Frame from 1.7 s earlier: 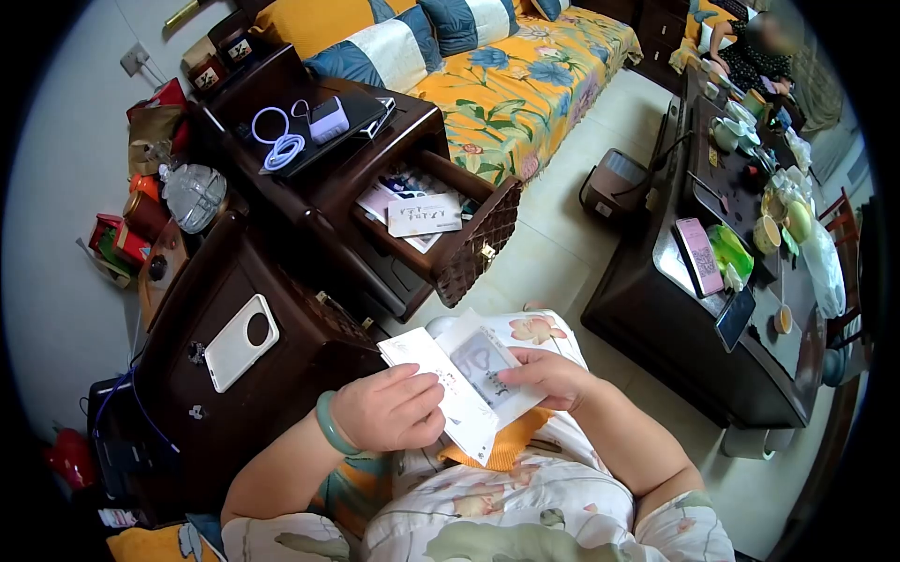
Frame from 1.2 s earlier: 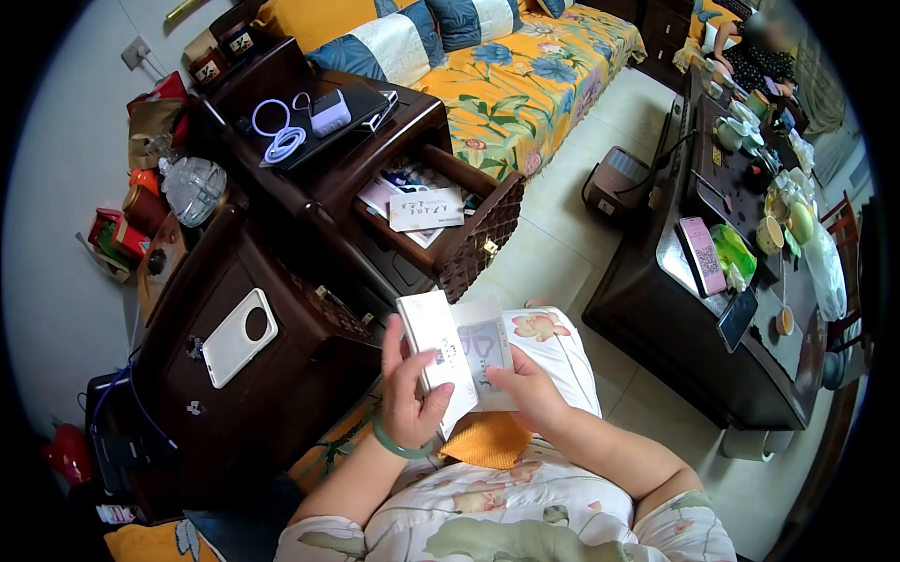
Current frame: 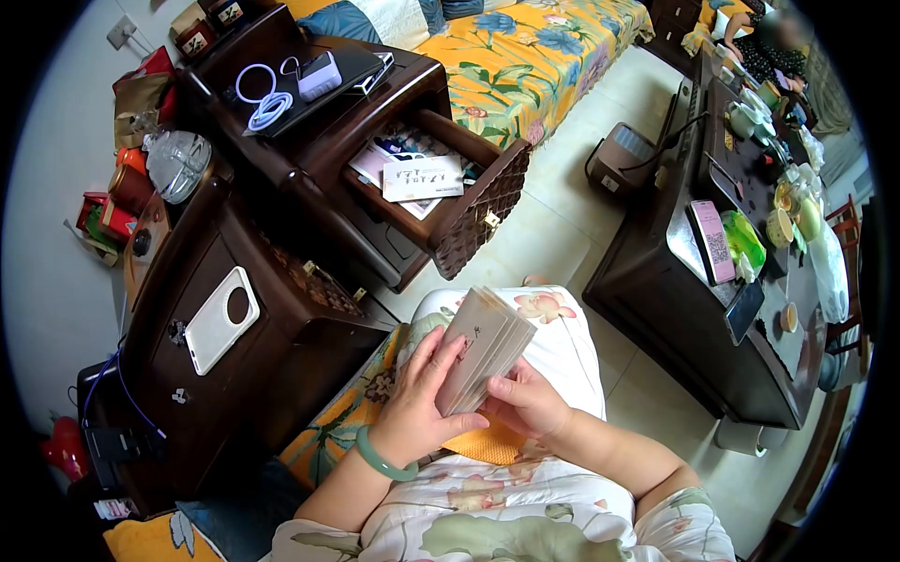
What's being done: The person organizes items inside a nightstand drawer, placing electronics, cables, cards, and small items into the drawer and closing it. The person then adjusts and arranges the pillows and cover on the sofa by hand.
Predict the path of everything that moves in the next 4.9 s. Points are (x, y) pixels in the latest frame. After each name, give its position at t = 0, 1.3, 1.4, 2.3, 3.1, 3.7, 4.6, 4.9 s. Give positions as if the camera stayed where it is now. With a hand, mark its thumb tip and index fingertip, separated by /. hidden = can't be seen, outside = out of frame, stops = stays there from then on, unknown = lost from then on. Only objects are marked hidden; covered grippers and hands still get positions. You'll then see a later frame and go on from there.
stack of white gift card folders: (482, 351) (463, 366) (448, 357) (456, 365) (429, 351) (450, 324) (449, 329) (460, 337)
left hand: (480, 415)/(462, 339) (438, 399)/(436, 338) (398, 378)/(421, 335) (423, 396)/(432, 338) (356, 355)/(375, 316) (420, 373)/(414, 352) (435, 380)/(428, 344) (432, 407)/(426, 348)
right hand: (493, 374)/(469, 339) (483, 374)/(473, 339) (490, 370)/(475, 339) (478, 378)/(471, 340) (485, 382)/(477, 339) (492, 368)/(494, 322) (490, 371)/(485, 333) (493, 366)/(492, 326)

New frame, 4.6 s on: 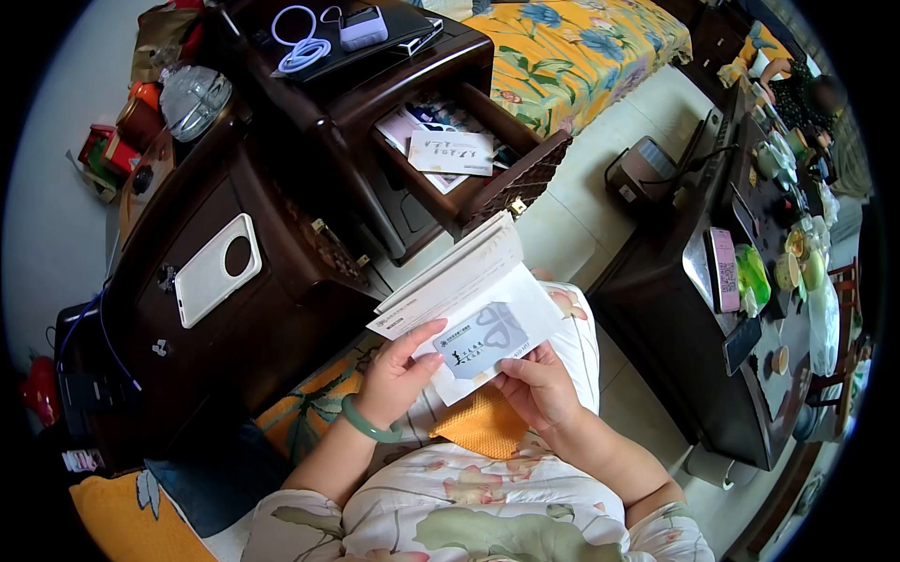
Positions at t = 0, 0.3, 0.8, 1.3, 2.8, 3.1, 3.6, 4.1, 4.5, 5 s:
stack of white gift card folders: (467, 312) (478, 323) (472, 323) (466, 318) (452, 316) (461, 322) (457, 328) (459, 331) (465, 337) (447, 322)
left hand: (443, 365)/(442, 325) (438, 393)/(443, 329) (436, 404)/(432, 332) (395, 368)/(410, 319) (393, 349)/(377, 310) (415, 371)/(417, 343) (430, 403)/(441, 367) (435, 417)/(450, 373) (430, 417)/(449, 366) (395, 361)/(397, 338)
right hand: (505, 362)/(505, 322) (508, 357)/(511, 315) (510, 366)/(503, 321) (509, 377)/(494, 338) (506, 366)/(492, 342) (506, 361)/(492, 335) (507, 363)/(492, 340) (510, 370)/(491, 344) (507, 387)/(490, 359) (499, 377)/(488, 352)

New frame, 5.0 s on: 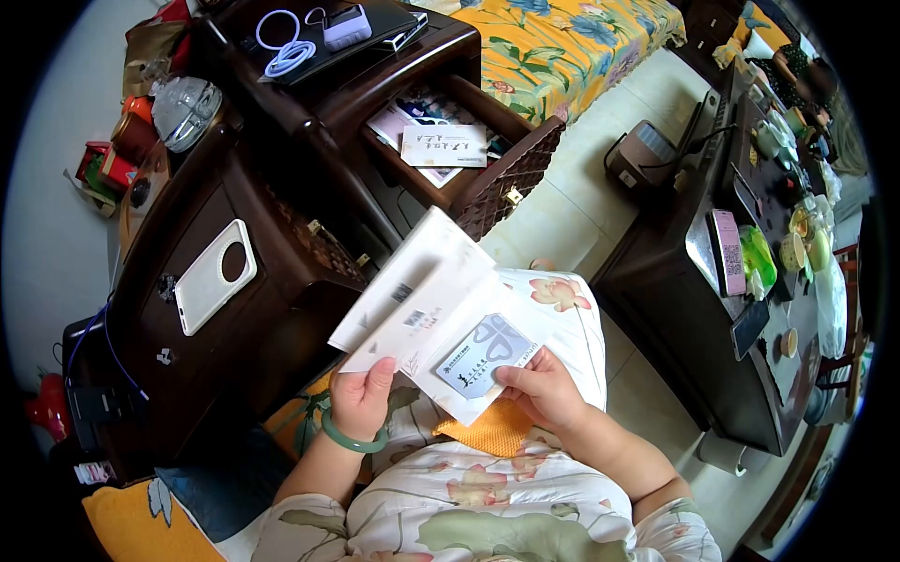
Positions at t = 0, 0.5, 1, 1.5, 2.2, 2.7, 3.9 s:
stack of white gift card folders: (443, 318) (468, 324) (471, 308) (457, 319) (490, 336) (486, 358) (549, 285)
left hand: (391, 359)/(393, 335) (454, 411)/(449, 383) (417, 388)/(414, 375) (346, 316)/(404, 295) (464, 407)/(473, 379) (482, 382)/(484, 344) (408, 226)/(404, 202)
right hand: (499, 372)/(487, 346) (508, 364)/(501, 342) (515, 352)/(503, 332) (508, 362)/(494, 341) (515, 365)/(490, 337) (504, 355)/(507, 310) (583, 292)/(572, 275)

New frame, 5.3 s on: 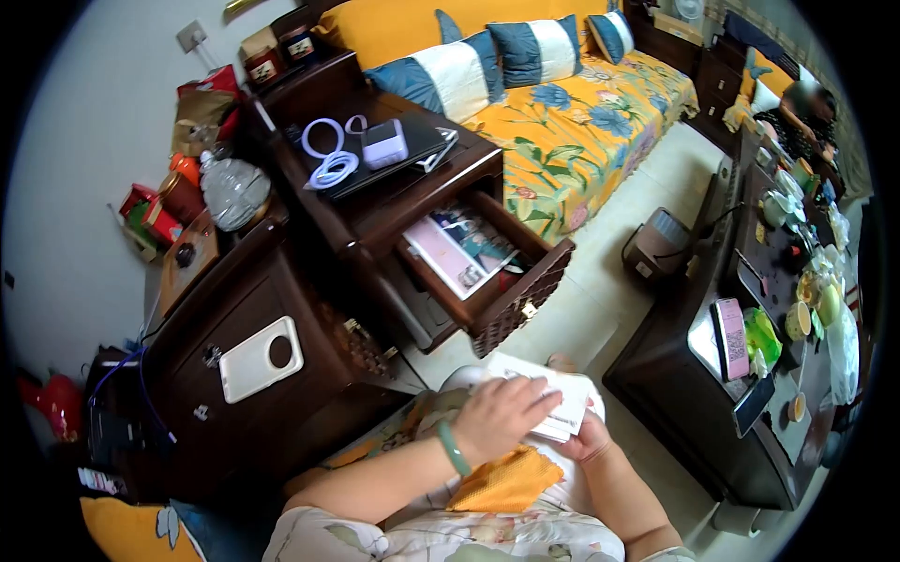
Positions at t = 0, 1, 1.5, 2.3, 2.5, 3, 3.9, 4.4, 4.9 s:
stack of white gift card folders: (546, 403) (317, 413) (187, 422) (189, 401) stops
left hand: (535, 416)/(557, 394) (303, 440)/(284, 418) (182, 426)/(170, 420) (310, 339)/(317, 312) (431, 307)/(437, 292) (437, 252)/(423, 244) (226, 341)/(222, 336) (445, 308)/(449, 285) (476, 240)/(464, 226)
right hand: (563, 401)/(552, 387) (564, 406)/(561, 392) (579, 387)/(578, 384) (546, 392)/(550, 388) (547, 389)/(551, 386) stops

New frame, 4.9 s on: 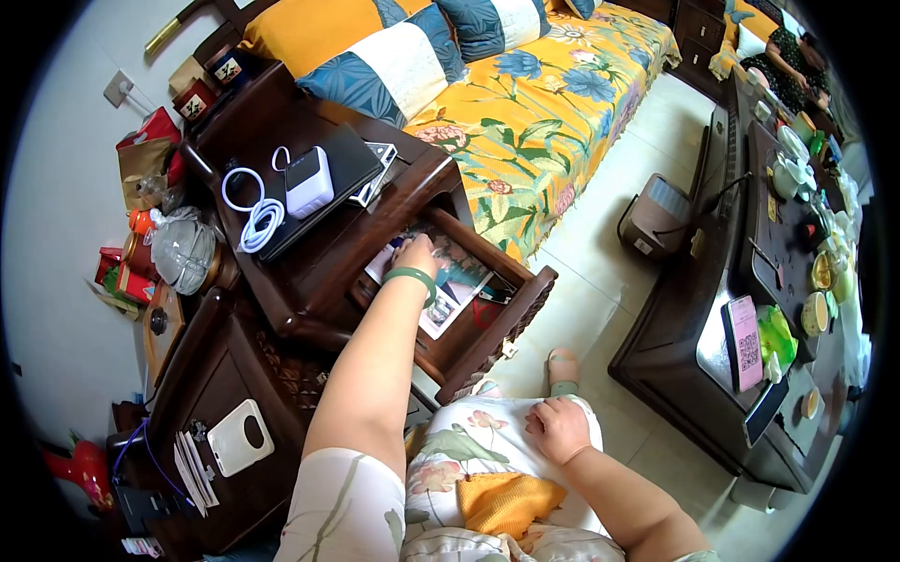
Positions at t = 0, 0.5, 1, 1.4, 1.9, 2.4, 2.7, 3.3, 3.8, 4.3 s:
stack of colorful printed photos: (439, 282) (439, 282) (439, 282) (439, 282) (439, 282) (420, 268) (424, 269) (399, 242) (375, 296) (490, 465)
left hand: (442, 265)/(427, 249) (434, 294)/(436, 286) (250, 466)/(255, 461) (170, 469)/(176, 473) (180, 438)/(171, 424) (469, 310)/(456, 262) (466, 304)/(459, 258) (377, 260)/(389, 232) (319, 382)/(293, 340) (410, 483)/(408, 433)
right hand: (534, 423)/(537, 419) (531, 424)/(537, 420) (534, 426)/(538, 423) (534, 425)/(540, 421) (533, 426)/(538, 422) (530, 424)/(538, 420) (534, 422)/(542, 418) (535, 423)/(540, 419) (536, 425)/(541, 418) (573, 450)/(585, 401)

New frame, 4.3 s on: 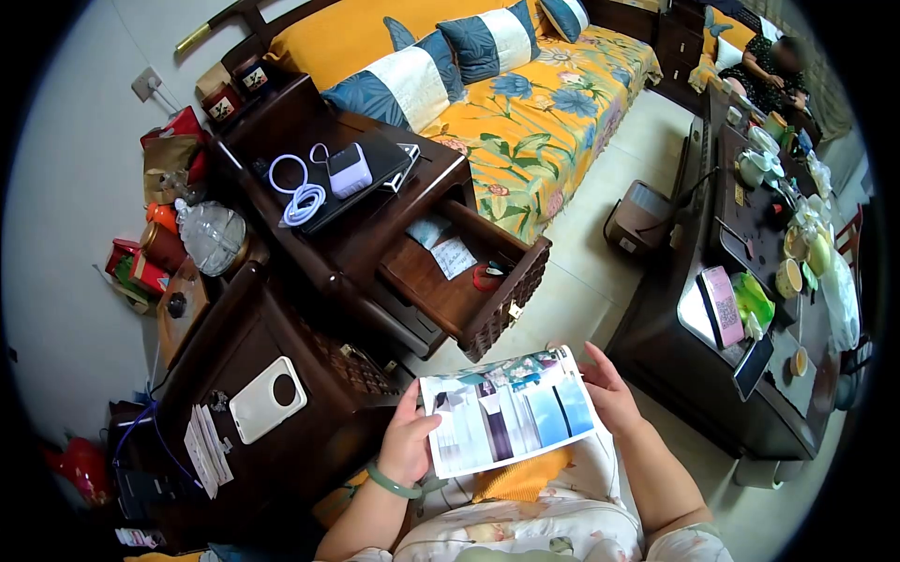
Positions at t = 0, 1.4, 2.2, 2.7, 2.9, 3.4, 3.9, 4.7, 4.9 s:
stack of colorful printed photos: (508, 410) (510, 412) (531, 407) stops
metal nail clipper: (494, 271) (494, 271) (485, 262) (479, 255) (477, 240) (445, 237) (442, 242) (437, 255) (385, 375)
slim metal nail clipper: (499, 266) (499, 266) (499, 266) (499, 266) (499, 266) (499, 266) (490, 266) (466, 266) (410, 372)
left hand: (441, 419)/(436, 375) (440, 425)/(441, 428) (494, 265)/(500, 251) (477, 256)/(476, 260) (475, 240)/(481, 246) (455, 248)/(452, 230) (493, 273)/(493, 262) (447, 259)/(460, 250) (404, 387)/(403, 364)
right hand: (580, 387)/(585, 346) (568, 417)/(574, 392) (583, 404)/(582, 395) stops

